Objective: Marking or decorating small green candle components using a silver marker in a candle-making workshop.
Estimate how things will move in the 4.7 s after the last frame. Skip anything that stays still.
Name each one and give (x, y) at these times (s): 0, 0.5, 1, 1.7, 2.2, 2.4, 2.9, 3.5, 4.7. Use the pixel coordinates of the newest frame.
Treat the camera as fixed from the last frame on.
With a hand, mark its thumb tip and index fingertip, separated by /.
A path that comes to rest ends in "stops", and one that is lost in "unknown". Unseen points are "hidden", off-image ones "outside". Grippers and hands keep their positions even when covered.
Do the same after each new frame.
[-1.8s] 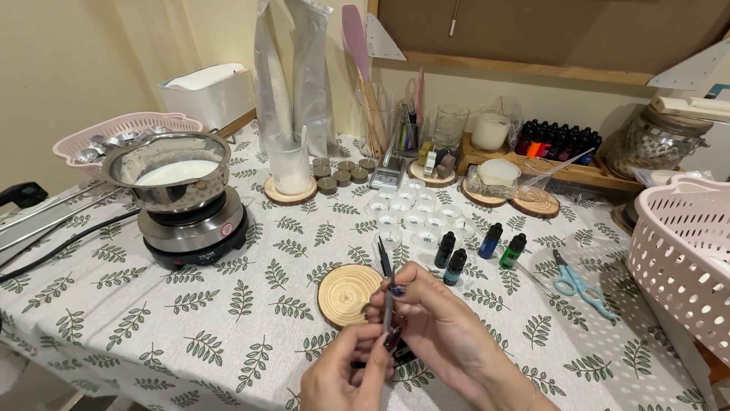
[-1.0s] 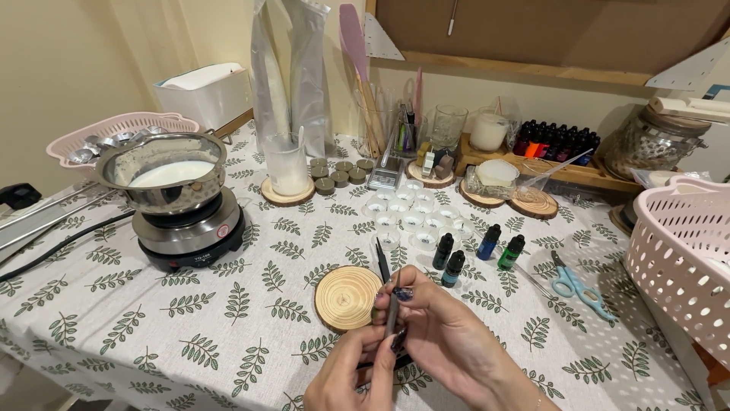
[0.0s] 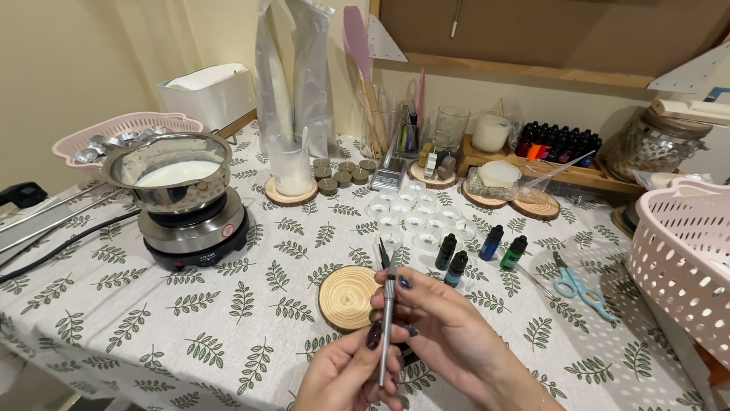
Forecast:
silver craft knife: (387, 323) (388, 325) (387, 316) (385, 320) (382, 316) (381, 323) (385, 308) (377, 307) (343, 273)
left hand: (373, 341)/(401, 335) (378, 345)/(401, 346) (372, 349)/(373, 322) (376, 353)/(393, 344) (366, 350)/(364, 324) (369, 341)/(389, 328) (375, 330)/(391, 329) (367, 330)/(390, 333) (339, 288)/(358, 281)
right hand: (403, 284)/(380, 280) (406, 287)/(396, 283) (403, 288)/(396, 287) (401, 289)/(393, 290) (403, 289)/(395, 285) (406, 286)/(398, 281) (412, 279)/(404, 276) (405, 281)/(392, 280) (433, 366)/(410, 320)

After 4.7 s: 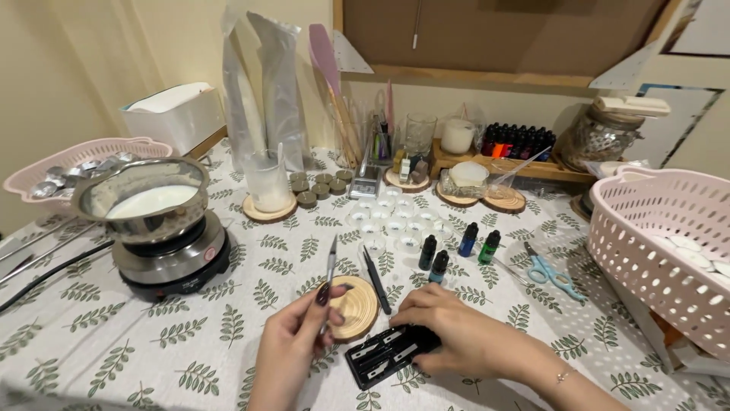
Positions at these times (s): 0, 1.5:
silver craft knife: (327, 285) (310, 299)
black blade case: (394, 352) (479, 227)
left hand: (325, 301)/(343, 292) (307, 312)/(319, 309)
right hand: (423, 365)/(397, 324) (479, 212)/(480, 194)

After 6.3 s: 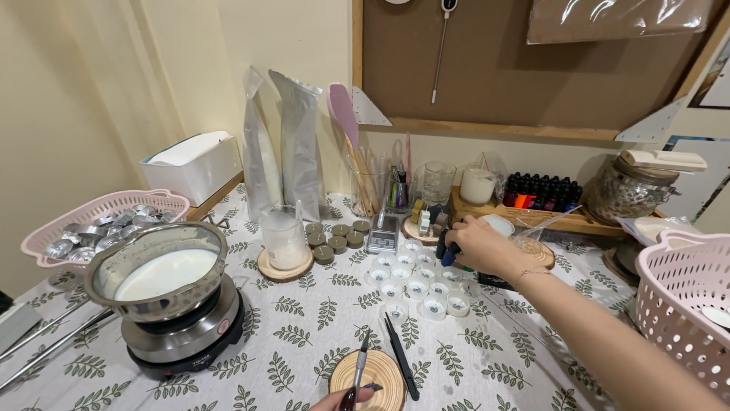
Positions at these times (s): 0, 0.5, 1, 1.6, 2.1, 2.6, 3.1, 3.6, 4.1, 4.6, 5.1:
silver craft knife: hidden hidden (411, 330) (480, 258) (435, 162) (417, 161) (417, 160) (348, 223) (367, 249) (396, 290) (428, 374)
black tweezers: (401, 357) (401, 357) (398, 362) (467, 282) (423, 175) (409, 176) hidden hidden hidden hidden hidden
olive green tealight candle: (355, 239) (355, 239) (355, 239) (355, 239) (355, 239) (355, 239) (355, 239) (352, 239) (348, 239) (387, 309) (408, 394)
round wood slice coaster: (367, 385) (367, 385) (367, 400) (364, 394) (374, 383) stops
right hand: (461, 260)/(452, 245) (394, 396)/(365, 369) (395, 369)/(399, 344) (454, 267)/(457, 259) (433, 174)/(426, 162) (422, 174)/(413, 161) (421, 168)/(413, 154) (357, 246)/(345, 225) (351, 250)/(341, 226) (382, 328)/(380, 277) outside/(407, 363)

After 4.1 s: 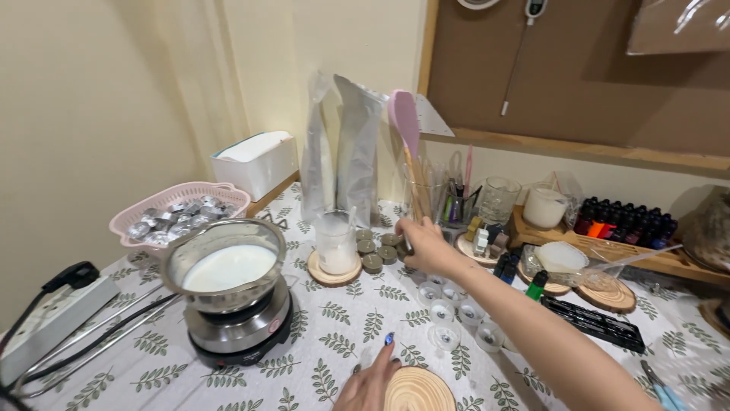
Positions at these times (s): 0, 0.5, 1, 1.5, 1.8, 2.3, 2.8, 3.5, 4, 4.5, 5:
silver craft knife: (430, 264) (467, 315) outside (505, 403) (502, 401) (527, 407) (559, 404) outside outside outside outside
olive green tealight candle: (404, 249) (448, 331) outside outside outside outside outside outside outside outside outside
left hand: (400, 392)/(382, 346) outside/(398, 353) outside/(423, 410) outside/(416, 408) outside/(433, 399) outside/(437, 396) outside outside outside/(437, 404) outside/(303, 381) (332, 410)/(288, 395)
right hand: (409, 262)/(400, 235) (450, 355)/(450, 298) outside/(474, 396) outside/(484, 381) outside/(475, 381) outside/(501, 387) outside/(517, 386) outside/(501, 405) outside/(500, 398) outside/(493, 399) outside/(498, 397)

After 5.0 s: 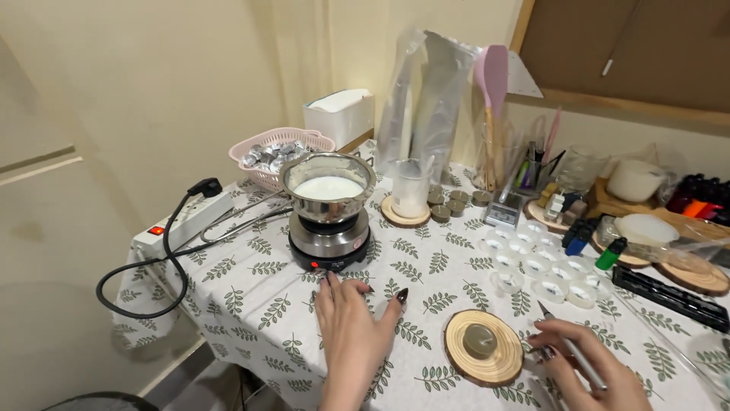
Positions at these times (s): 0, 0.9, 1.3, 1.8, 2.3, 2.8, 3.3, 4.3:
silver craft knife: (573, 348) (568, 349) (569, 350) (565, 344) (578, 342) (578, 342) (586, 336) (605, 348)
olive green tealight candle: (480, 339) (480, 339) (480, 339) (480, 339) (480, 339) (480, 339) (480, 339) (513, 360)
left hand: (396, 301)/(361, 285) (400, 304)/(364, 289) (401, 302)/(364, 287) (400, 303)/(365, 290) (399, 303)/(365, 290) (398, 302)/(363, 289) (470, 343)/(437, 300) (513, 385)/(507, 335)
right hand: (551, 348)/(542, 328) (548, 352)/(538, 324) (547, 353)/(539, 325) (549, 353)/(533, 324) (567, 338)/(546, 322) (566, 342)/(546, 324) (582, 338)/(551, 322) (576, 349)/(571, 343)

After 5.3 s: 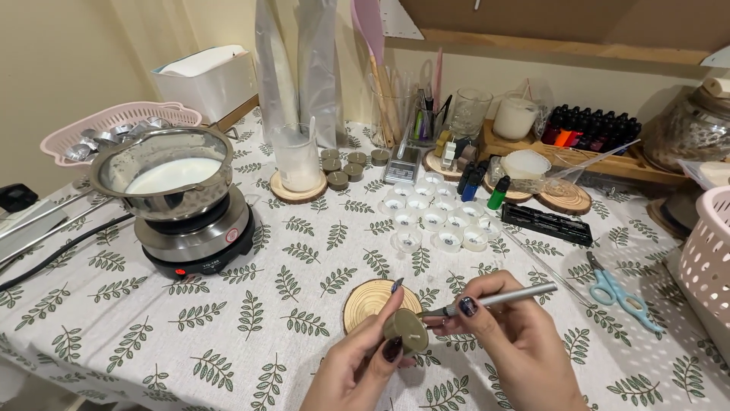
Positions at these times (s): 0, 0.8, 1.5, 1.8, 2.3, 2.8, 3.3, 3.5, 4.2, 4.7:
silver craft knife: (488, 301) (481, 307) (475, 304) (473, 305) (474, 304) (475, 303) stops
left hand: (397, 339)/(398, 294) (400, 343)/(402, 294) (397, 338)/(406, 301) (398, 339)/(407, 301) (396, 337)/(408, 301) (406, 350)/(409, 314) (402, 348)/(406, 312) (402, 346)/(406, 313) (407, 348)/(414, 315) (405, 347)/(410, 310)
right hand: (472, 304)/(464, 302) (464, 312)/(460, 305) (461, 311)/(453, 304) (457, 314)/(448, 311) (454, 314)/(446, 313) (458, 311)/(448, 312) (457, 313)/(448, 320) (457, 313)/(449, 319) (458, 312)/(448, 313) (458, 321)/(447, 306)

